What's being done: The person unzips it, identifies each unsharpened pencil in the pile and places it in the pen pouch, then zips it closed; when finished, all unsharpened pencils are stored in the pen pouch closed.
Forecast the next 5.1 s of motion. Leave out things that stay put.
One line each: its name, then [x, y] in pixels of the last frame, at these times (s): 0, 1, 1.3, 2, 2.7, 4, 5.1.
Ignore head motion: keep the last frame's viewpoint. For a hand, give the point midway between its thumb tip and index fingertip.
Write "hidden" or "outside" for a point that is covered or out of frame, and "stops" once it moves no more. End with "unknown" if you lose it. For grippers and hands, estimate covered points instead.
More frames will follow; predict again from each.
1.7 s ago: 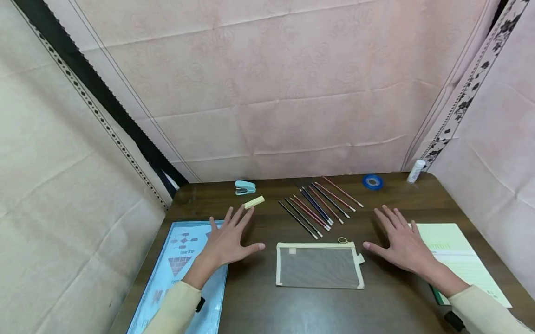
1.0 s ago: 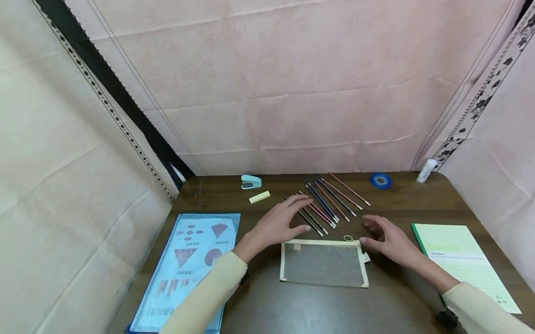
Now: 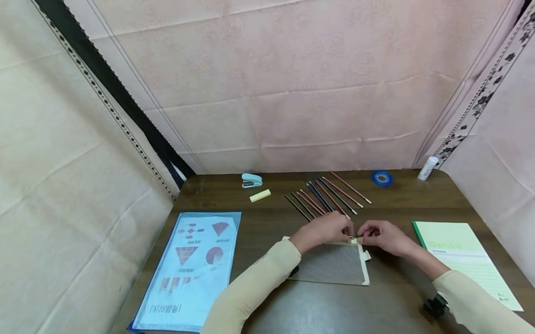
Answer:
left hand: [350, 240] [349, 236] [349, 235] [342, 235] [324, 237] [300, 237] [275, 230]
right hand: [357, 237] [355, 238] [357, 237] [360, 234] [364, 235] [366, 234] [369, 235]

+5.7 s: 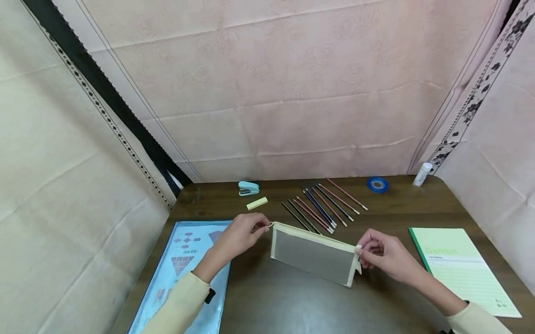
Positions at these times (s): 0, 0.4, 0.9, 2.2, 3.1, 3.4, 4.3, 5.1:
mesh zipper pen pouch: [314, 254] [303, 260] [297, 259] [291, 267] stops
left hand: [268, 229] [267, 229] [283, 244] [287, 247] [286, 246] [286, 248] [287, 248] [283, 245]
right hand: [357, 250] [344, 259] [332, 263] [320, 275] [308, 224] [300, 215] [295, 217] [296, 222]

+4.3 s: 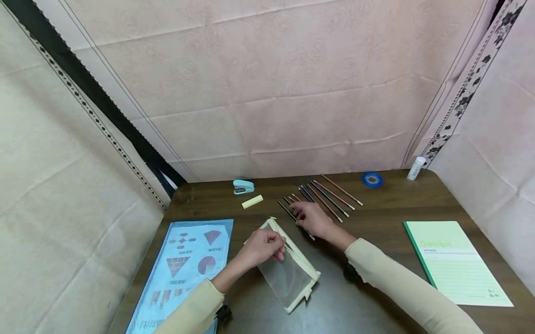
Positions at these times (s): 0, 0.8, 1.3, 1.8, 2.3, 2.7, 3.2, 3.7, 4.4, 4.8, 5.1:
mesh zipper pen pouch: [286, 266] [283, 264] [281, 263] [282, 261] stops
dark green unsharpened pencil: [295, 220] [295, 222] [293, 222] [289, 217] [288, 214] [285, 221] [284, 234] [284, 237] [284, 240] hidden hidden
left hand: [283, 246] [279, 243] [277, 243] [277, 241] stops
right hand: [291, 215] [292, 219] [291, 220] [287, 217] [286, 213] [284, 224] [285, 237] [286, 241] [286, 239] [291, 232] [292, 227]

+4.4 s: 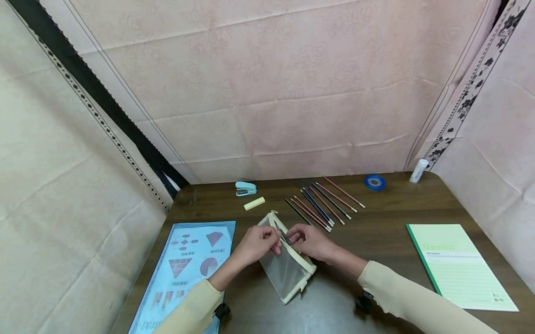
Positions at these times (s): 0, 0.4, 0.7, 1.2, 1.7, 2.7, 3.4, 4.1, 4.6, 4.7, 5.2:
right hand: [289, 241] [293, 234] [294, 228] [298, 217] [298, 217] [298, 220] stops

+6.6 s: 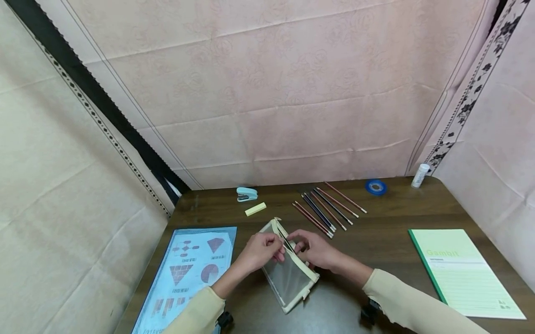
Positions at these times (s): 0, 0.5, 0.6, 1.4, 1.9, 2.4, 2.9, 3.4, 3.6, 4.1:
right hand: [292, 248] [292, 247] [292, 247] [298, 235] [309, 216] [321, 205] stops

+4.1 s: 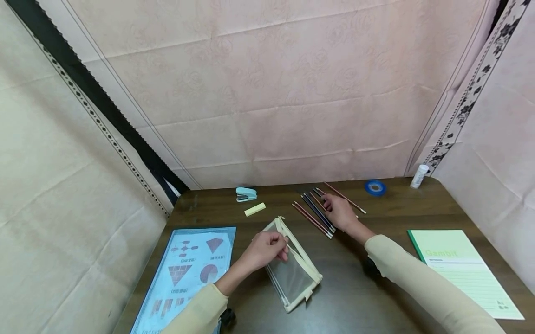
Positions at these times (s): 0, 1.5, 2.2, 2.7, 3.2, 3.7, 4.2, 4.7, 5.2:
pink unsharpened pencil: [326, 210] [324, 212] [322, 210] [318, 216] [311, 231] [302, 247] [298, 249] [297, 250] hidden
right hand: [322, 205] [320, 207] [318, 205] [312, 208] [305, 221] [297, 237] [293, 242] [291, 245] [295, 242]

